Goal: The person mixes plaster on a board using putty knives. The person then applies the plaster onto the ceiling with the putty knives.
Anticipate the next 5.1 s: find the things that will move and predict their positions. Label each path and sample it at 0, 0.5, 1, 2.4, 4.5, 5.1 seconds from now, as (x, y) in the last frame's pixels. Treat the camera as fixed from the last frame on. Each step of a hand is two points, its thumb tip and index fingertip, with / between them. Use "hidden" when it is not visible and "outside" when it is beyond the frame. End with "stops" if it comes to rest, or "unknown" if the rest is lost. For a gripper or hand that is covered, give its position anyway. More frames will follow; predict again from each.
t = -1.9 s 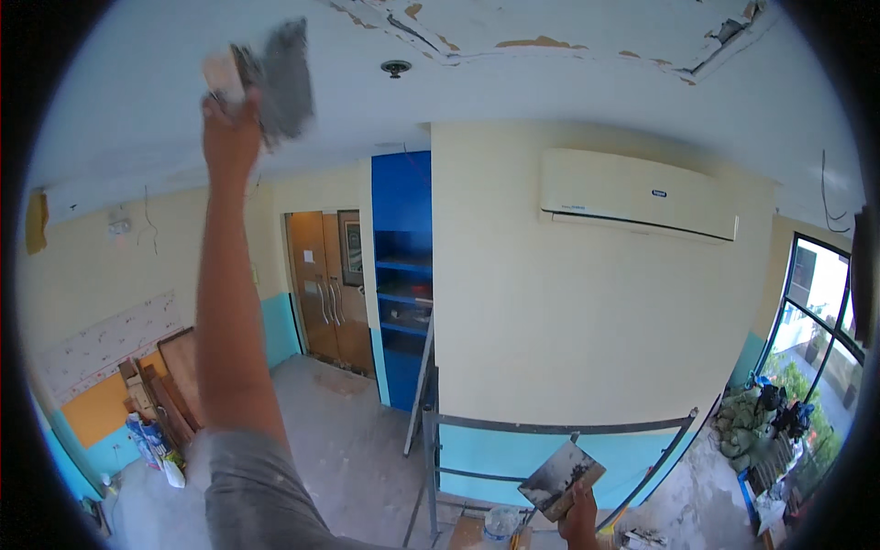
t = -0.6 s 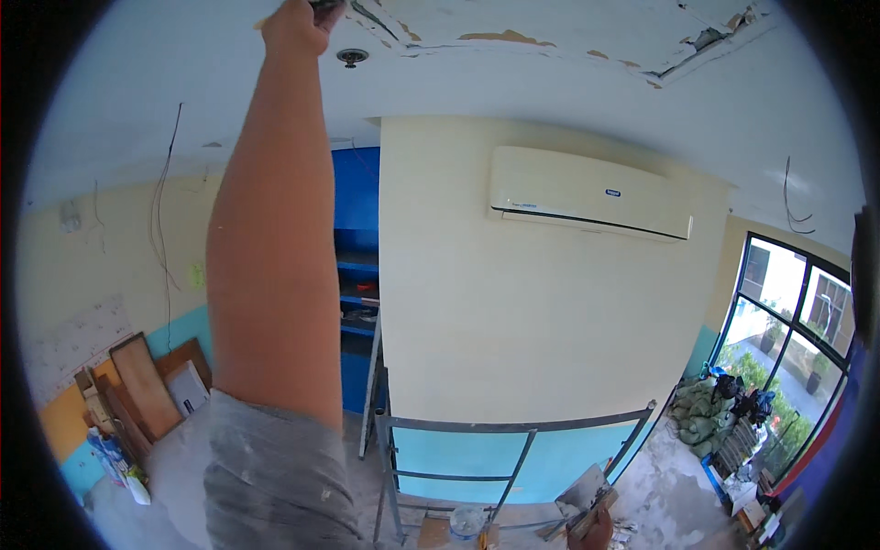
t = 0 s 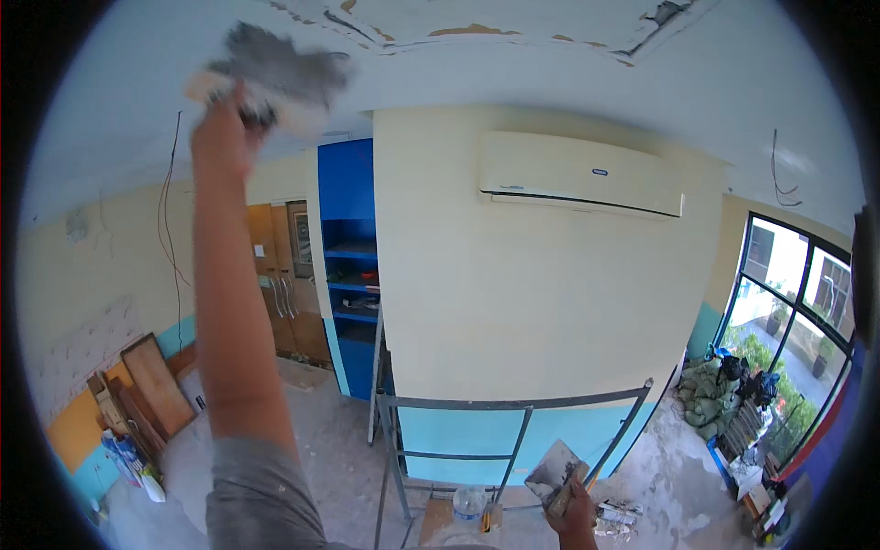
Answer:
wide putty knife with light wooden handle: (272, 80) (489, 472) (455, 442) (412, 549) (488, 450) (480, 423)
putty knife with dark wooden handle: (557, 476) (518, 491) (552, 453) outside (521, 445) (524, 428)
left hand: (229, 88)/(243, 89) (487, 461)/(483, 456) (450, 432)/(435, 419) (407, 547)/(402, 546) (459, 457)/(469, 447) (450, 434)/(468, 420)
right hand: (579, 476)/(563, 464) (537, 484)/(522, 480) (572, 451)/(558, 441) outside (531, 446)/(517, 442) (547, 417)/(534, 415)

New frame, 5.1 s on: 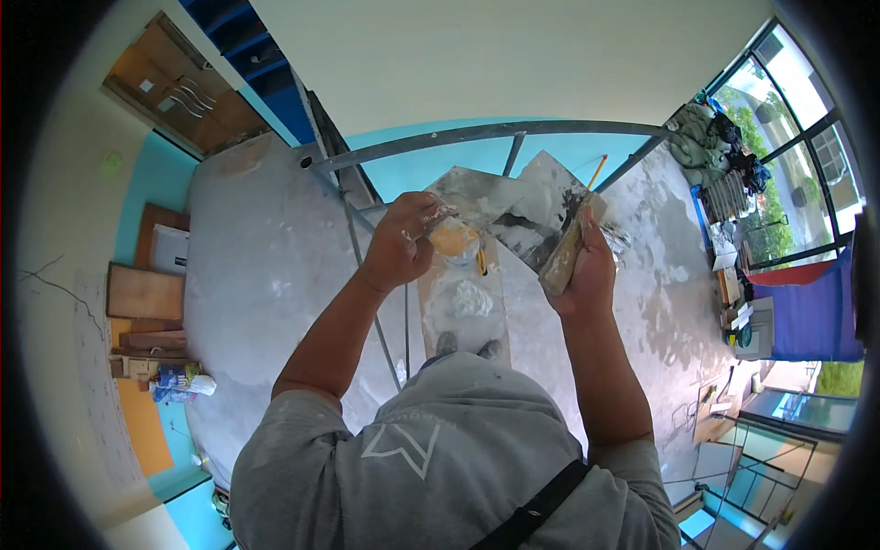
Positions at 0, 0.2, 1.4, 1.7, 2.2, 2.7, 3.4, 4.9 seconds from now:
wide putty knife with light wooden handle: (467, 206) (458, 198) (436, 162) (430, 138) (431, 111) outside hidden hidden
putty knife with dark wooden handle: (547, 220) (558, 208) (567, 156) (560, 155) (545, 172) (512, 160) (545, 150) (489, 166)
left hand: (421, 233)/(445, 209) (412, 227)/(431, 205) (432, 219)/(446, 203) (436, 192)/(441, 177) (421, 157)/(413, 130) (314, 35)/(279, 10) unknown
right hand: (589, 207)/(561, 192) (606, 197)/(573, 181) (589, 185)/(587, 157) (580, 187)/(580, 154) (540, 194)/(551, 168) (548, 166)/(533, 147) (576, 160)/(565, 142) (525, 157)/(501, 148)

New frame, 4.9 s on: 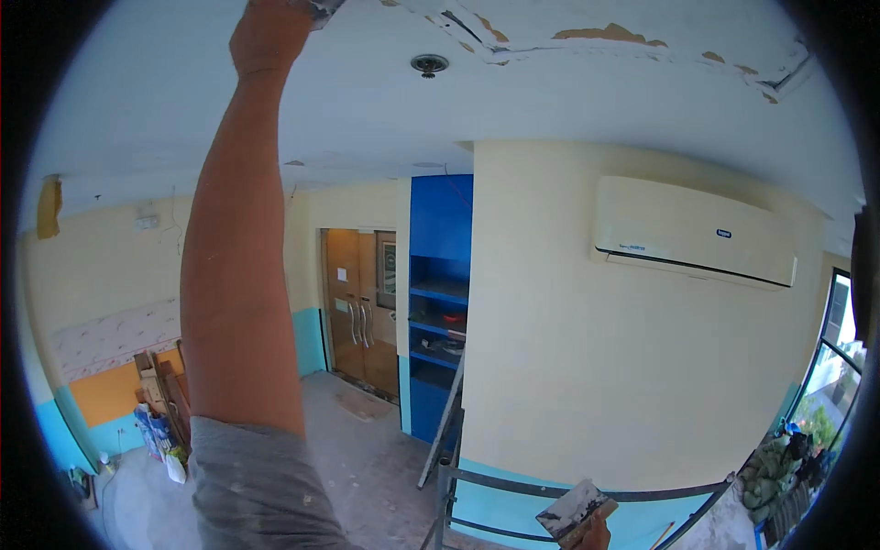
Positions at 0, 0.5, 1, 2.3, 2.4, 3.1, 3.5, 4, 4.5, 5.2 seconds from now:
wide putty knife with light wooden handle: (319, 10) (310, 11) (318, 29) outside outside (373, 54) (447, 221) (508, 492) (509, 467) (532, 395)
putty knife with dark wooden handle: (576, 511) (568, 514) (580, 528) (591, 543) (605, 548) (603, 545) (580, 518) (557, 506) (590, 479) (589, 468)
left hand: outside (299, 5)/(260, 27) (310, 32)/(299, 53) outside outside (370, 57)/(345, 50) (426, 238)/(419, 201) (525, 472)/(506, 471) (495, 469)/(491, 446) (520, 401)/(516, 380)
right hand: (601, 509)/(588, 502) (586, 520)/(580, 510) (606, 533)/(595, 525) (612, 541)/(600, 533) outside/(615, 542) (625, 543)/(611, 534) (606, 516)/(592, 506) (583, 500)/(570, 499) (594, 492)/(603, 482) (588, 485)/(598, 475)

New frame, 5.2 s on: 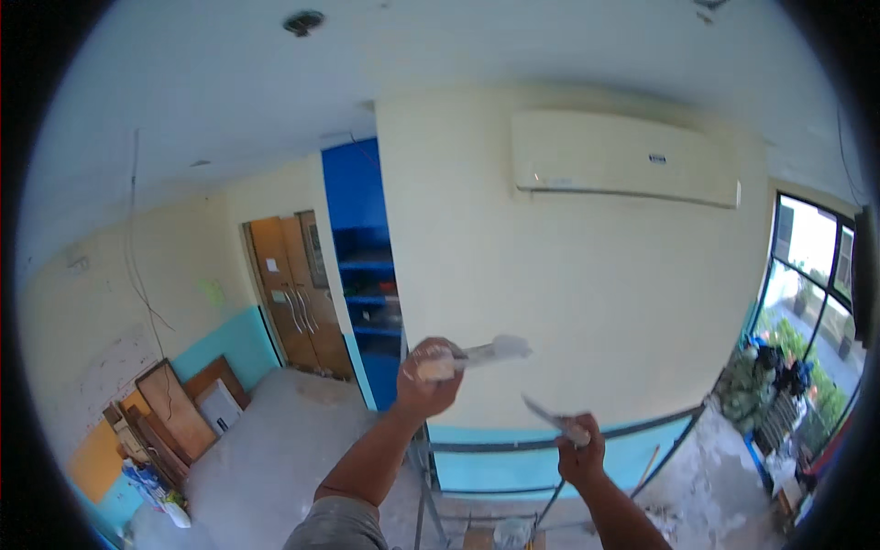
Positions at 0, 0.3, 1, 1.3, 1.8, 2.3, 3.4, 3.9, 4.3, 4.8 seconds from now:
wide putty knife with light wooden handle: (470, 357) (348, 102) outside (293, 27) (396, 88) (523, 229) (535, 403) (498, 453) (331, 90) outside
putty knife with dark wooden handle: (555, 421) (581, 437) (611, 462) (613, 468) (586, 456) (553, 416) (567, 454) (610, 446) (629, 467) (617, 477)
left hand: (460, 366)/(448, 345) (340, 110)/(297, 105) outside/(262, 16) (277, 26)/(255, 58) (381, 81)/(334, 93) (518, 225)/(486, 227) (531, 392)/(525, 388) (507, 425)/(478, 411) (340, 119)/(312, 101) outside
right hand: (559, 438)/(567, 427) (584, 451)/(590, 442) (615, 474)/(621, 463) (616, 478)/(622, 464) (606, 447)/(599, 438) (568, 430)/(571, 413) (594, 444)/(574, 443) (627, 436)/(610, 425) (648, 463)/(635, 452) (636, 478)/(623, 470)

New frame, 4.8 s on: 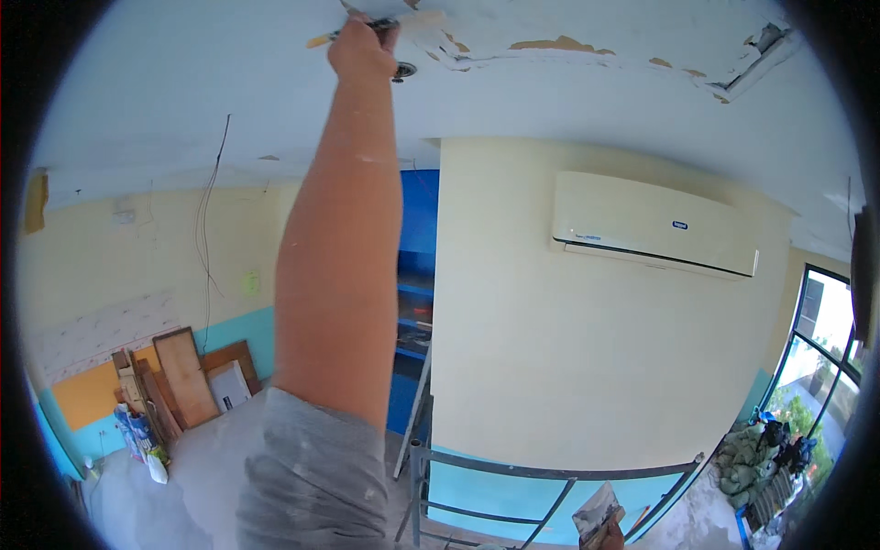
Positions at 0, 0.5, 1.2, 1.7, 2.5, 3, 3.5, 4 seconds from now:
wide putty knife with light wooden handle: (378, 26) outside (511, 472) (482, 495) (494, 490) (501, 486) (449, 198) (458, 57)
putty knife with dark wooden handle: (598, 514) (585, 518) (534, 514) (565, 499) (577, 477) (537, 486) (579, 523) hidden
left hand: (388, 11)/(373, 17) outside (506, 443)/(509, 456) (487, 472)/(481, 469) (482, 505)/(488, 495) (492, 469)/(506, 472) (468, 223)/(457, 206) (489, 58)/(480, 67)
right hand: (615, 518)/(605, 509) (603, 514)/(592, 502) (557, 501)/(539, 499) (587, 492)/(571, 490) (597, 477)/(591, 472) (541, 505)/(549, 490) (581, 538)/(586, 524) outside

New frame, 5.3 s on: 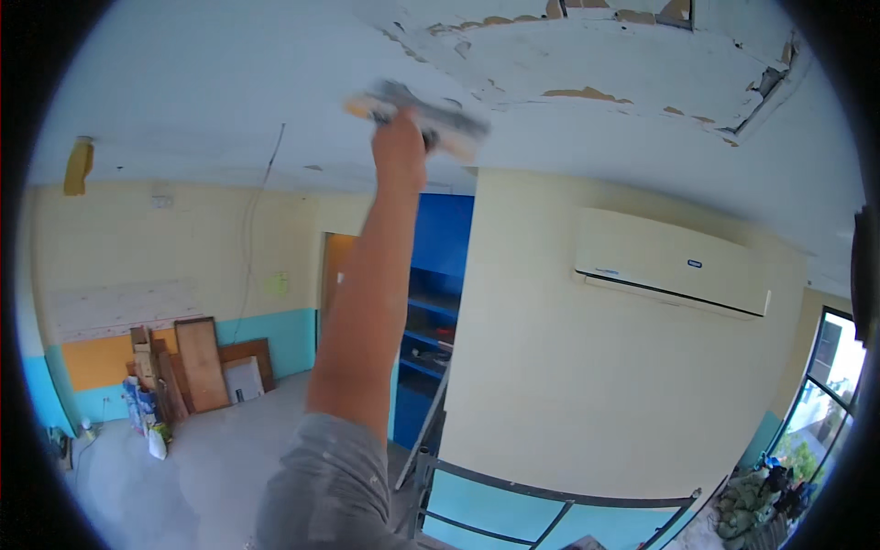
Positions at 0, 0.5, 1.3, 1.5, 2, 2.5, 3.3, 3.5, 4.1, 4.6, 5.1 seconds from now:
wide putty knife with light wooden handle: (419, 118) (488, 506) (478, 518) (455, 533) (464, 524) (369, 163) outside (365, 26) (349, 41) (356, 51) (503, 530)
putty knife with dark wooden handle: (583, 543) (539, 503) (518, 548) (541, 526) (501, 528) (510, 530) outside outside outside outside outside
left hand: (405, 110)/(410, 117) (502, 511)/(505, 491) (473, 493)/(482, 504) (455, 511)/(454, 516) (458, 507)/(470, 513) (364, 190)/(361, 190) outside (383, 20)/(352, 23) (324, 33)/(317, 26) (310, 69)/(320, 26) (486, 520)/(489, 515)
right hand: (567, 545)/(573, 536) (570, 501)/(554, 492) (539, 537)/(524, 530) (561, 524)/(548, 517) (504, 547)/(515, 531) (512, 546)/(518, 536) outside outside outside outside outside

